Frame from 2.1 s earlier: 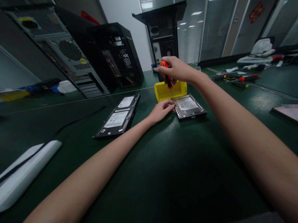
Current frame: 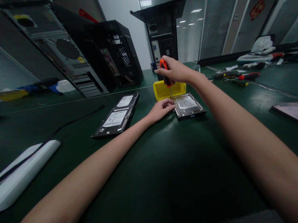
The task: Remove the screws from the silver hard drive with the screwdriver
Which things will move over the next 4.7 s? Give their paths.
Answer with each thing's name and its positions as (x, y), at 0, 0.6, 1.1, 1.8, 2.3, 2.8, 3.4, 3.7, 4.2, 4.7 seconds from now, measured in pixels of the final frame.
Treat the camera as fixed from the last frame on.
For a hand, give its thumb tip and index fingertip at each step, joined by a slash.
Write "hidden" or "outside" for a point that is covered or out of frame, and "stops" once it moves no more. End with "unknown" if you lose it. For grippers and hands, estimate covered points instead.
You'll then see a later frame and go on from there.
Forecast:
left hand: (176, 106)/(175, 106) (176, 106)/(175, 106) (176, 106)/(176, 106) (175, 105)/(175, 106) (174, 106)/(175, 106) (174, 105)/(175, 106) (173, 104)/(174, 106) (172, 104)/(174, 105) stops
right hand: (156, 72)/(162, 70) (156, 72)/(163, 69) (158, 73)/(164, 70) (158, 75)/(161, 72) (161, 72)/(159, 56) (160, 75)/(158, 60) (158, 76)/(156, 62) (157, 75)/(156, 61) (158, 78)/(157, 65) (158, 78)/(157, 65)

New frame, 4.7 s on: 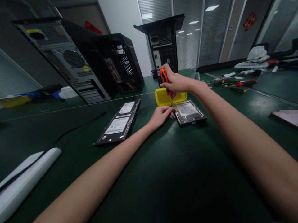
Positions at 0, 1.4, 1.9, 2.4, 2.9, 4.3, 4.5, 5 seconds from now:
right hand: (161, 87)/(160, 74) (159, 74)/(162, 81) (164, 74)/(164, 74) (162, 77)/(164, 78) (163, 78)/(164, 79) (166, 78)/(164, 76) stops

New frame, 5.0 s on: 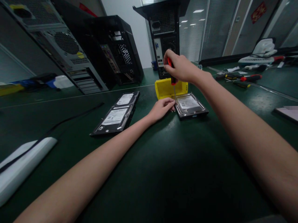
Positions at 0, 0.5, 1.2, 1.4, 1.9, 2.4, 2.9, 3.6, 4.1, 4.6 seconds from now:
right hand: (166, 67)/(165, 65) (168, 67)/(166, 64) (166, 68)/(167, 65) (166, 68)/(167, 64) (166, 70)/(167, 65) (166, 70)/(166, 63) (164, 63)/(167, 65) (162, 60)/(166, 65) (163, 59)/(164, 67) (165, 59)/(162, 66)

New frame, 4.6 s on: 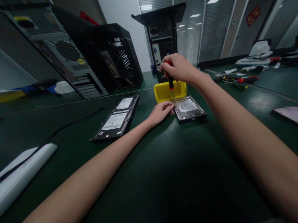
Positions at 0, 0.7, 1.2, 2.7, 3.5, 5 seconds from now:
right hand: (163, 65)/(161, 71) (158, 68)/(163, 74) (161, 64)/(165, 74) (159, 70)/(162, 73) (155, 66)/(163, 74) (159, 67)/(164, 76)

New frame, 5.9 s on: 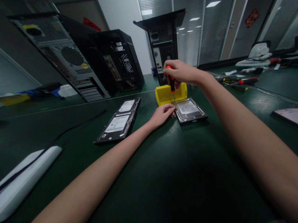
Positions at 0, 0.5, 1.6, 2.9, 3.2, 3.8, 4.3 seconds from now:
left hand: (176, 108)/(177, 112) (176, 108)/(177, 111) (176, 108)/(177, 111) (176, 108)/(177, 111) (176, 108)/(177, 111) (172, 101)/(177, 111) (173, 102)/(177, 111)
right hand: (164, 72)/(165, 75) (160, 74)/(165, 77) (162, 75)/(159, 73) (160, 69)/(164, 80) (161, 70)/(161, 75) (161, 67)/(167, 77) (160, 71)/(162, 75)

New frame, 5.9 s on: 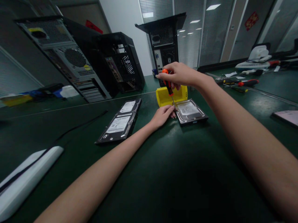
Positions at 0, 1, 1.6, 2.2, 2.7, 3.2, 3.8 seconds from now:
orange and black screwdriver: (169, 89) hidden (236, 48) (197, 88) (200, 76) (203, 66) (210, 93)
yellow plastic bin: (172, 96) (172, 96) (172, 96) (172, 96) (172, 96) (172, 96) (160, 97)
left hand: (175, 107)/(178, 112) (175, 109)/(178, 112) (176, 109)/(178, 112) (172, 106)/(174, 108) (160, 106)/(154, 101) (160, 102)/(155, 98) (149, 106)/(147, 99)

